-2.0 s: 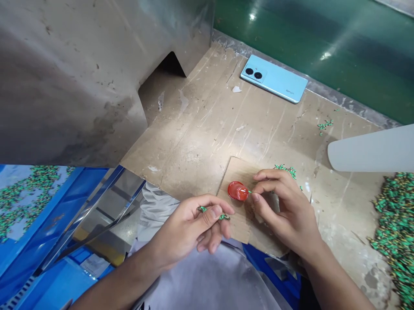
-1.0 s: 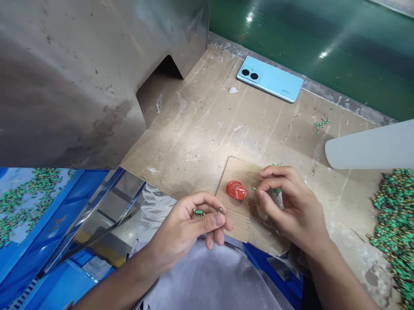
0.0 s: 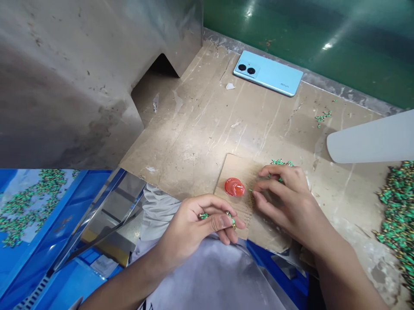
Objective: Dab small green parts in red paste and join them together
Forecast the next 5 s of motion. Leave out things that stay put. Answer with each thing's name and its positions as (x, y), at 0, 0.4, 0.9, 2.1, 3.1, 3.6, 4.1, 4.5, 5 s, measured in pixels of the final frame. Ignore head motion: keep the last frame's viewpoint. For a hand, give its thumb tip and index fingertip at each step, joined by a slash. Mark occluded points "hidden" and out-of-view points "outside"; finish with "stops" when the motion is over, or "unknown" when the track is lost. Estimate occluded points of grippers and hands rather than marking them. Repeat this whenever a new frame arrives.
small green pin part: (251, 191) (258, 192) (249, 220) (247, 227) (243, 224) stops
green and gold body part: (232, 220) (233, 220) (242, 224) (244, 226) (239, 222) stops
bunch of green and gold parts: (203, 216) (205, 214) (211, 223) (213, 224) (211, 231) stops
left hand: (238, 214)/(235, 218) (239, 216)/(234, 213) (244, 221)/(244, 220) (247, 225)/(244, 229) (247, 232)/(246, 223) (239, 229)/(245, 226) (238, 229)/(244, 226) (238, 227)/(244, 221) (237, 225)/(246, 224)
right hand: (256, 191)/(255, 193) (263, 193)/(264, 197) (249, 218)/(253, 226) (251, 227)/(249, 230) (252, 232)/(244, 233) (257, 230)/(245, 234) (250, 230)/(246, 231) (251, 228)/(244, 227) (253, 227)/(245, 227)

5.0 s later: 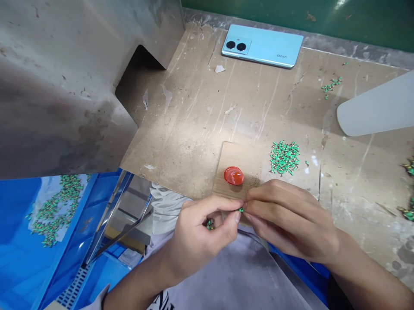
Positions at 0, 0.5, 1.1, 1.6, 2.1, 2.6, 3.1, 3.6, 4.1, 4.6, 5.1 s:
small green pin part: (242, 209) (242, 207) (242, 207) (240, 204) (242, 204) (241, 206) (243, 209) (243, 208) (242, 211) (245, 209) (248, 221)
green and gold body part: (240, 210) (239, 207) (240, 207) (238, 204) (240, 205) (238, 207) (241, 209) (240, 208) (239, 212) (240, 209) (243, 220)
left hand: (236, 214)/(245, 212) (236, 213)/(243, 211) (236, 213)/(243, 207) (233, 210)/(241, 206) (234, 212)/(241, 209) (234, 213)/(238, 206) (235, 212)/(244, 210) (232, 214)/(241, 212) (236, 215)/(237, 215) (242, 219)/(241, 202) (248, 229)/(242, 226)
right hand: (253, 215)/(244, 215) (250, 211)/(244, 213) (249, 211)/(244, 212) (251, 213)/(241, 211) (245, 208)/(241, 204) (248, 214)/(241, 214) (250, 214)/(243, 216) (245, 214)/(242, 213) (249, 219)/(244, 226) (250, 218)/(248, 222) (250, 227)/(253, 229)

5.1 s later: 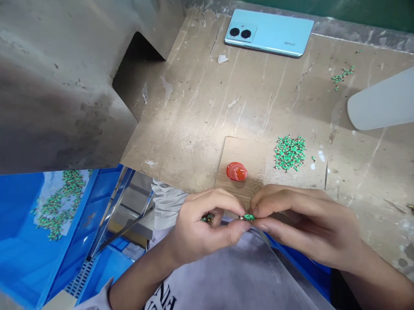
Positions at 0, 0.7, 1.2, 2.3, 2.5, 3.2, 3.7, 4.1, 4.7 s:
small green pin part: (252, 218) (250, 224) (311, 195) hidden hidden hidden hidden hidden hidden
green and gold body part: (246, 217) (246, 224) (305, 195) hidden hidden hidden hidden hidden hidden
bunch of green and gold parts: (208, 219) (209, 219) hidden hidden hidden hidden (212, 223) (200, 208) (195, 209)
small green pin part: hidden hidden hidden (307, 160) (312, 159) hidden hidden (257, 169) (247, 171)
green and gold body part: hidden hidden hidden hidden hidden hidden hidden (221, 194) (215, 201)
left hand: (251, 226)/(246, 223) (259, 240)/(241, 226) (217, 191)/(218, 188) (203, 191)/(219, 189) (214, 206)/(211, 206) (245, 215)/(250, 219) (241, 215)/(241, 221) (227, 195)/(232, 192) (230, 202)/(222, 205)
right hand: (254, 225)/(258, 226) (255, 228)/(257, 232) (319, 203)/(321, 206) (311, 161)/(314, 167) (316, 163)/(319, 165) (250, 211)/(249, 215) (245, 214)/(247, 223) (257, 171)/(259, 175) (251, 173)/(253, 176)

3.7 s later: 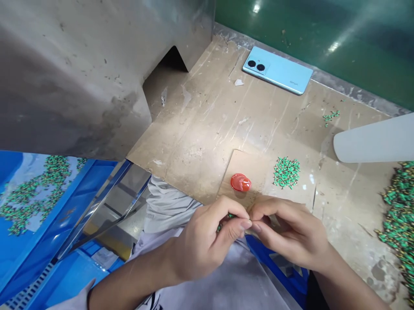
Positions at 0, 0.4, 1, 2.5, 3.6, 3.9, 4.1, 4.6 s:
bunch of green and gold parts: (220, 227) (206, 212) (201, 212) (202, 211) (205, 211) (208, 211) (211, 214) (212, 214)
small green pin part: hidden (262, 182) (252, 183) (250, 185) (269, 188) (251, 215) (249, 215) (248, 219)
green and gold body part: hidden (228, 201) (222, 207) (227, 200) (235, 208) (242, 215) (246, 218) (246, 221)
left hand: (249, 222)/(248, 227) (235, 202)/(237, 200) (238, 209)/(227, 212) (233, 204)/(235, 199) (238, 211)/(237, 209) (250, 222)/(243, 217) (256, 225)/(251, 219) (263, 226)/(252, 226)
right hand: (249, 222)/(253, 230) (261, 184)/(264, 188) (255, 185)/(257, 187) (256, 185)/(256, 188) (270, 191)/(271, 195) (253, 213)/(256, 219) (251, 215)/(253, 222) (250, 217)/(252, 226)

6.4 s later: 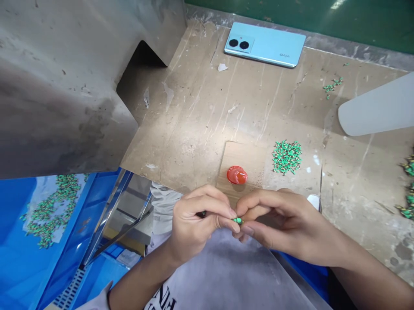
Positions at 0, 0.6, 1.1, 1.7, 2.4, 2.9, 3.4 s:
left hand: (248, 223)/(238, 224) (247, 227)/(235, 214) (255, 231)/(239, 220) (247, 222)/(236, 222) (250, 227)/(238, 215) (230, 220)/(237, 214) (230, 225)/(234, 224)
right hand: (240, 228)/(237, 226) (240, 224)/(243, 225) (240, 226)/(243, 226) (242, 228)/(245, 230) (246, 222)/(239, 228) (251, 223)/(240, 229) (249, 218)/(236, 228)

